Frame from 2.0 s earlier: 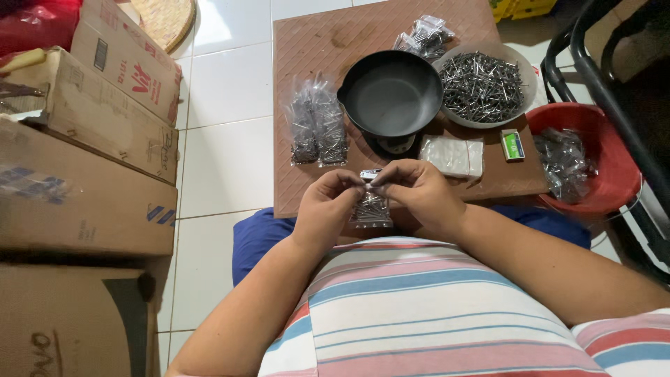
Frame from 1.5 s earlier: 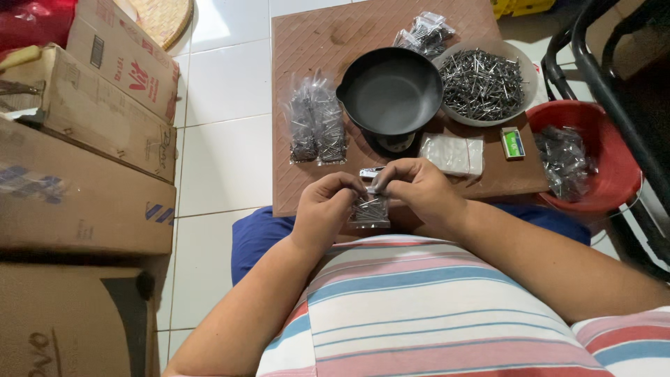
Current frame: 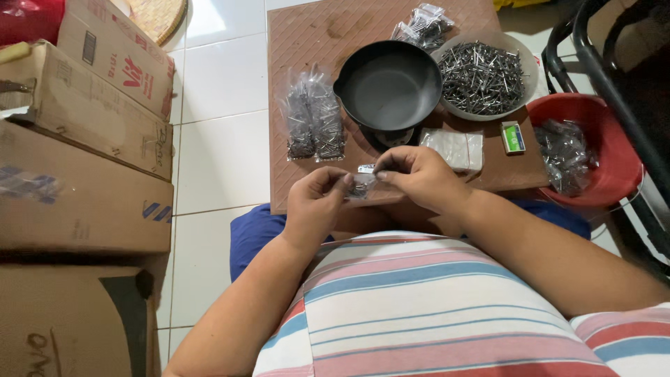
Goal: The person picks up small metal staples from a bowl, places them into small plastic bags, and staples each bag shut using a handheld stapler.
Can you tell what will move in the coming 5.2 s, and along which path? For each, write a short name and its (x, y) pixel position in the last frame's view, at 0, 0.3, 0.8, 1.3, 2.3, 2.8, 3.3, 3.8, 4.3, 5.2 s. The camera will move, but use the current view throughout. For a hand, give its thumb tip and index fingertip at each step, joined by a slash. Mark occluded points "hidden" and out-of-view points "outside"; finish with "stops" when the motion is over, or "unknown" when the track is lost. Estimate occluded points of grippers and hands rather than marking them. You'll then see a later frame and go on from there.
metal stapler with green tips: (367, 169) (372, 169) (371, 179) (395, 160) (387, 169) (387, 167) (387, 167) (387, 168) (421, 132) (419, 0)
left hand: (349, 178)/(350, 177) (340, 177)/(343, 177) (339, 179)/(342, 177) (348, 177)/(347, 174) (361, 183)/(357, 183) (380, 205)/(359, 177) (379, 202)/(359, 179) (380, 198)/(363, 181) (371, 191)/(361, 173) (327, 159)/(330, 152)
right hand: (379, 173)/(371, 168) (389, 185)/(391, 173) (380, 189)/(384, 181) (381, 180)/(382, 146) (374, 188)/(375, 158) (379, 186)/(378, 162) (378, 186)/(376, 167) (377, 184)/(377, 168) (406, 149)/(399, 129) (415, 11)/(433, 21)

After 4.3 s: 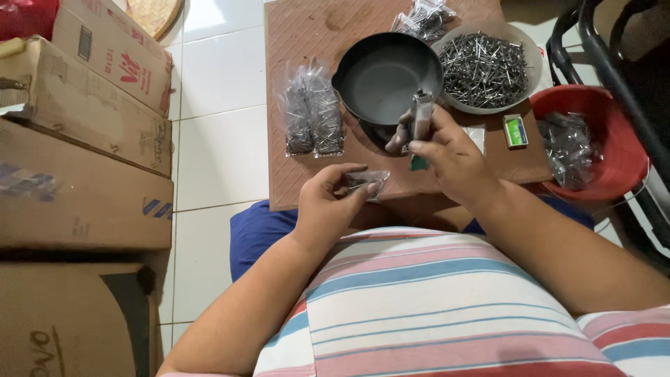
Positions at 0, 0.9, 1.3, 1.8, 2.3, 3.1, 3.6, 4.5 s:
metal stapler with green tips: (421, 126) outside outside outside (364, 164) (362, 160) hidden hidden
small plastic bag of nails: hidden hidden hidden (299, 138) (299, 138) (296, 134) (352, 163) (370, 182)
left hand: (370, 187)/(360, 168) (325, 154)/(328, 147) (307, 144)/(309, 140) (296, 140)/(291, 128) (298, 149)/(278, 129) (281, 136)/(282, 134) (336, 154)/(340, 150) (370, 176)/(367, 173)
right hand: (405, 144)/(399, 123) outside/(434, 10) (424, 6)/(429, 4) outside (369, 178)/(360, 163) (371, 172)/(372, 161) (361, 159)/(361, 151) (374, 177)/(370, 174)

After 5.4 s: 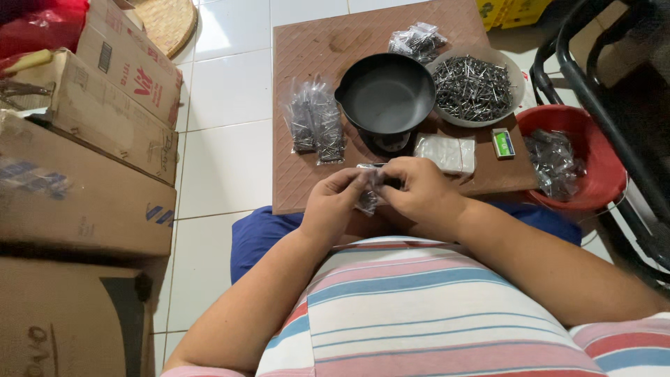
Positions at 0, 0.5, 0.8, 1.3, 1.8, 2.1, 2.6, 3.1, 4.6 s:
small plastic bag of nails: (368, 193) (377, 176) (379, 178) (380, 188) (378, 194) (379, 195) (378, 197) (382, 190) (386, 198)
left hand: (366, 172)/(369, 171) (364, 166)/(367, 162) (361, 158)/(367, 152) (363, 166)/(369, 161) (360, 169)/(364, 165) (364, 169)/(369, 167) (363, 170)/(370, 167) (370, 177)/(368, 159) (384, 191)/(380, 179)
right hand: (380, 188)/(374, 185) (385, 159)/(386, 152) (392, 152)/(392, 146) (385, 176)/(385, 165) (383, 176)/(380, 171) (386, 182)/(385, 168) (385, 182)/(382, 174) (391, 172)/(382, 163) (398, 185)/(391, 178)

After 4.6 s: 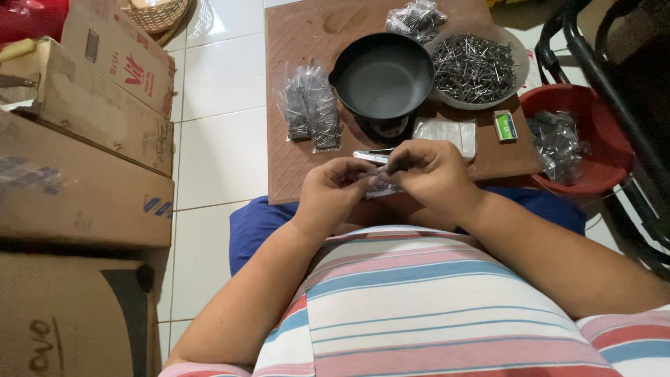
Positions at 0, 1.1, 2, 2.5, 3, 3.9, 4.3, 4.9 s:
small plastic bag of nails: (381, 185) (377, 192) (375, 193) (376, 194) (373, 198) (372, 196) (374, 191) (351, 179)
left hand: (379, 177)/(374, 165) (373, 175)/(369, 167) (367, 180)/(369, 169) (370, 173)/(369, 163) (363, 182)/(363, 170) (352, 183)/(365, 179) (365, 171)/(366, 169) (341, 167)/(339, 163)
right hand: (393, 171)/(385, 164) (372, 173)/(369, 168) (382, 180)/(375, 169) (378, 178)/(372, 166) (380, 179)/(374, 170) (377, 179)/(377, 168) (377, 174)/(377, 162) (389, 170)/(389, 162)

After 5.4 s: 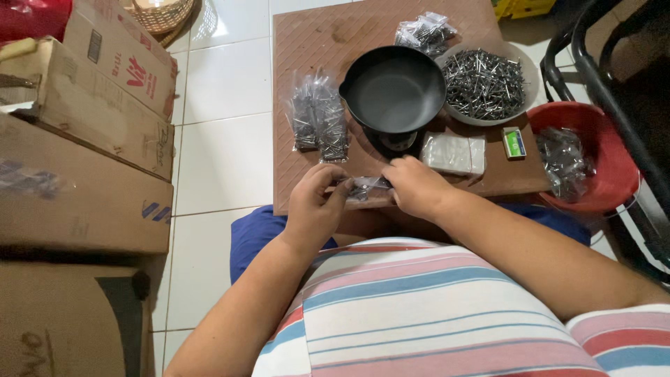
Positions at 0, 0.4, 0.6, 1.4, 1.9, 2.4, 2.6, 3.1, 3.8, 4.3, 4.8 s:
metal stapler with green tips: (381, 183) (423, 150) (416, 168) (410, 179) (405, 179) (406, 180) (407, 180) (409, 175) (418, 172) (442, 106) outside
small plastic bag of nails: (362, 188) (369, 193) (380, 196) (390, 206) (383, 201) (386, 202) (386, 202) (388, 200) (391, 197) (415, 118) hidden
left hand: (348, 180)/(348, 178) (358, 184)/(356, 182) (371, 186)/(370, 188) (386, 193)/(383, 191) (403, 208)/(384, 186) (404, 208)/(384, 187) (404, 207)/(383, 187) (396, 199)/(383, 178) (386, 190)/(380, 184) (359, 167)/(356, 165) (329, 154)/(330, 156)
right hand: (396, 189)/(392, 182) (405, 171)/(408, 152) (401, 191)/(403, 161) (402, 196)/(399, 172) (400, 193)/(402, 178) (396, 194)/(399, 178) (398, 194)/(400, 180) (400, 189)/(405, 176) (401, 193)/(406, 178) (444, 124)/(447, 126) (481, 16)/(482, 13)

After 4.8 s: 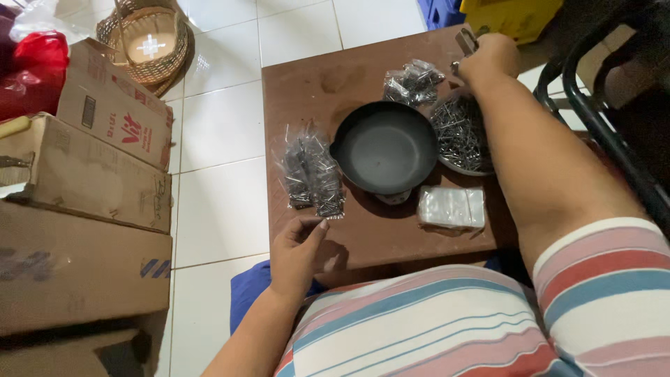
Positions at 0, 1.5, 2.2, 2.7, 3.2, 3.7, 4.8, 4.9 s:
metal stapler with green tips: (467, 41) (371, 232) (377, 246) (382, 261) stops
small plastic bag of nails: (299, 193) (300, 189) (356, 247) (389, 305) (387, 312) (393, 301) (397, 313) (397, 311)
left hand: (324, 224)/(325, 225) (317, 195)/(316, 193) (342, 238)/(343, 235) (378, 278)/(378, 270) (371, 286)/(377, 281) (370, 279)/(374, 271) (390, 289)/(388, 267) (394, 289)/(388, 264)
right hand: (469, 65)/(470, 62) (378, 242)/(376, 230) (366, 256)/(362, 227) (385, 307)/(385, 291) (409, 292)/(410, 291) (409, 279)/(410, 273) (401, 287)/(402, 279) (403, 286)/(404, 277)

